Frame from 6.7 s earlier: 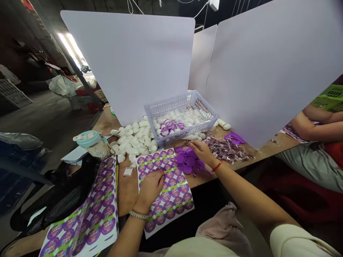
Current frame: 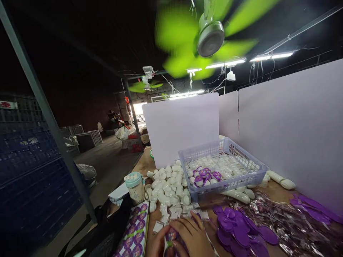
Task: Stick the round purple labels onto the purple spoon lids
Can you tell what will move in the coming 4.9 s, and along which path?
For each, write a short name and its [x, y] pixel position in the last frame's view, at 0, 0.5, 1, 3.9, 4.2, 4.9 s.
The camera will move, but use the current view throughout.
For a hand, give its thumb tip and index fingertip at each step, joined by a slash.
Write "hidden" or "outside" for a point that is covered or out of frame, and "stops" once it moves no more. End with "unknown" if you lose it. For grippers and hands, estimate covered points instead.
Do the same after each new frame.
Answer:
sheet of round purple labels: [177, 241] [179, 240] outside hidden [187, 234] outside
right hand: [171, 240]/[168, 224] [174, 245]/[171, 226] [179, 241]/[175, 228] unknown

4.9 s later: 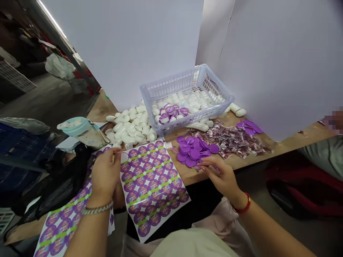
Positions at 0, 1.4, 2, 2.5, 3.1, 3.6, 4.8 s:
purple spoon lid: hidden [180, 157] [175, 162] [167, 161] [160, 166] [154, 168] [158, 177]
round purple label: [120, 151] [187, 146] [187, 145] [168, 164] [160, 169] [154, 168] [158, 178]
left hand: [121, 152]/[121, 149] [182, 161]/[182, 155] [179, 163]/[176, 161] [173, 171]/[166, 155] [164, 175]/[160, 159] [158, 172]/[154, 165] [160, 175]/[158, 173]
right hand: [203, 167]/[202, 162] [184, 157]/[196, 140] [188, 157]/[197, 142] [172, 163]/[167, 162] [164, 166]/[160, 167] [165, 172]/[153, 169] [157, 184]/[157, 171]

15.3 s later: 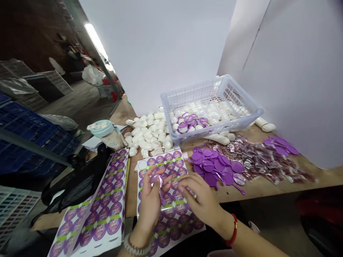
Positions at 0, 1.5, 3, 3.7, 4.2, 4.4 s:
sheet of round purple labels: [169, 202] [160, 209] [150, 208] stops
purple spoon lid: [157, 181] [131, 179] [139, 178] [145, 179] stops
left hand: [160, 173]/[155, 165] [141, 174]/[141, 172] [146, 180]/[143, 167] [153, 188]/[152, 165] [153, 187]/[151, 166] [150, 183]/[151, 166]
right hand: [180, 187]/[176, 188] [145, 177]/[138, 180] [148, 180]/[148, 183] [147, 177]/[145, 179] [149, 177]/[145, 179] [151, 178]/[144, 180]

